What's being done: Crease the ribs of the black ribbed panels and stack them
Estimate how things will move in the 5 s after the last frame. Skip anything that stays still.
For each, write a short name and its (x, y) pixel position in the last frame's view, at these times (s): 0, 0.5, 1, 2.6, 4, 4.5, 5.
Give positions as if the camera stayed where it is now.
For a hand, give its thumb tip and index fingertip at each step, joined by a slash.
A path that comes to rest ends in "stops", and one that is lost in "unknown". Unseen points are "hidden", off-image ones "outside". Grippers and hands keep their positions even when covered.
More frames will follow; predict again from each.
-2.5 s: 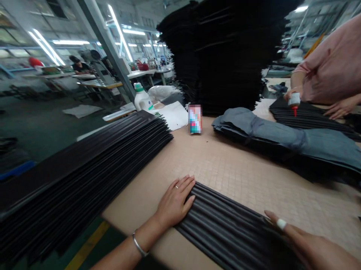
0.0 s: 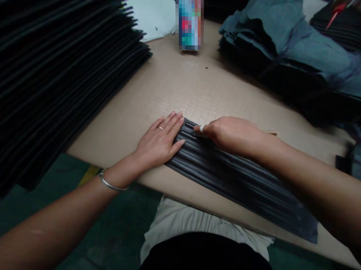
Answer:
black ribbed panel: (231, 176) (231, 169) (228, 169) (232, 173) (233, 173) (233, 166) (226, 167)
wooden creasing tool: (234, 131) (358, 207) (279, 181) (257, 173) (316, 214) (219, 170) (359, 249)
left hand: (185, 142)/(185, 119) (183, 140)/(185, 117) (183, 127)/(186, 111) (178, 139)/(187, 124) (179, 135)/(188, 121) stops
right hand: (205, 134)/(202, 136) (327, 197)/(295, 179) (258, 173)/(240, 155) (239, 168)/(223, 151) (295, 203)/(266, 179) (196, 162)/(186, 147) (332, 236)/(285, 200)

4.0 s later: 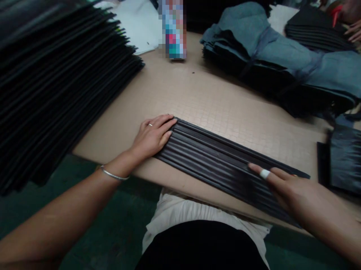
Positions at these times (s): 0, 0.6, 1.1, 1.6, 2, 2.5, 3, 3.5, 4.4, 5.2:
wooden creasing tool: (290, 191) (204, 160) (330, 219) (267, 186) (199, 141) (293, 186) (247, 177) (203, 169) (335, 230) (237, 165)
right hand: (274, 185)/(249, 165) (182, 153)/(174, 142) (310, 211)/(268, 184) (247, 179)/(230, 163) (173, 142)/(168, 143) (253, 175)/(234, 169) unknown

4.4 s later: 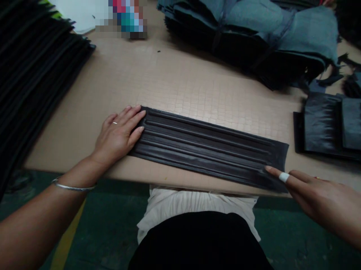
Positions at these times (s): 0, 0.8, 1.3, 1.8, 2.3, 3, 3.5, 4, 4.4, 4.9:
black ribbed panel: (203, 148) (202, 143) (208, 145) (215, 151) (207, 149) (195, 152) (187, 155) (187, 150) (199, 153) (203, 154)
wooden creasing tool: (310, 191) (218, 148) (232, 166) (246, 184) (175, 165) (317, 186) (269, 162) (267, 157) (277, 133) (301, 178)
right hand: (292, 186)/(265, 167) (187, 155)/(179, 152) unknown

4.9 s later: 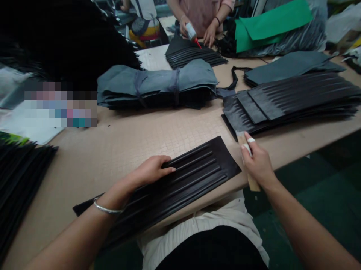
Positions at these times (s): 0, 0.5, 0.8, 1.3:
black ribbed panel: (164, 187) (158, 186) (153, 184) (151, 187)
wooden creasing tool: (248, 162) (247, 169) (245, 169) (212, 146)
right hand: (243, 147)/(244, 134) (243, 154)/(247, 143) (243, 154)/(247, 143) (206, 142)/(202, 133)

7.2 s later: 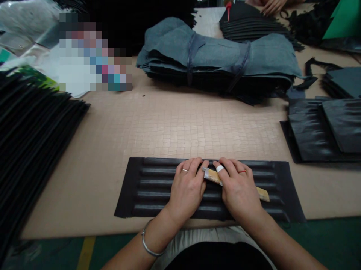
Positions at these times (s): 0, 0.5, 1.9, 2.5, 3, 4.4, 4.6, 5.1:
black ribbed panel: (209, 189) (214, 190) (201, 188) (211, 188) (213, 172) (198, 157) (198, 157) (192, 158)
wooden creasing tool: (234, 184) (239, 184) (181, 173) (284, 182) (269, 176) (241, 199) (240, 200) (263, 203)
left hand: (202, 176)/(208, 163) (190, 174)/(192, 164) (153, 173)/(157, 162) (168, 173)/(167, 160) (154, 176)/(151, 156) (186, 195)/(194, 183) (190, 195)/(198, 182) (224, 199)/(233, 186)
right hand: (226, 178)/(215, 165) (229, 176)/(221, 165) (171, 168)/(172, 166) (277, 179)/(271, 166) (261, 169)/(253, 154) (228, 195)/(219, 181) (227, 195)/(219, 181) (257, 196)/(243, 179)

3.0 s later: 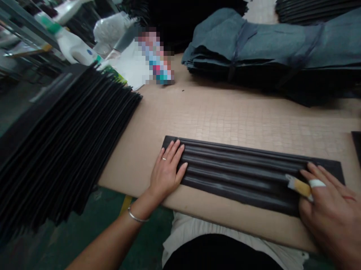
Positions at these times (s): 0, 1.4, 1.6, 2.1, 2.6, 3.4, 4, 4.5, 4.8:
black ribbed panel: (243, 174) (228, 155) (228, 155) (221, 155) (221, 154) (224, 155) (221, 155) stops
wooden creasing tool: (319, 197) (274, 212) (273, 212) (305, 225) outside (351, 223) outside (357, 219) (331, 210)
left hand: (184, 164)/(183, 145) (210, 188)/(221, 179) (215, 190)/(224, 180) (251, 205)/(265, 195) (280, 215)/(297, 204) (290, 214)/(305, 202) stops
right hand: (306, 185)/(298, 165) (257, 202)/(248, 185) (256, 202)/(248, 185) (296, 215)/(279, 191) (349, 231)/(339, 212) (327, 211)/(337, 217) (331, 213)/(342, 223) (331, 212)/(338, 221) (325, 208)/(326, 212)

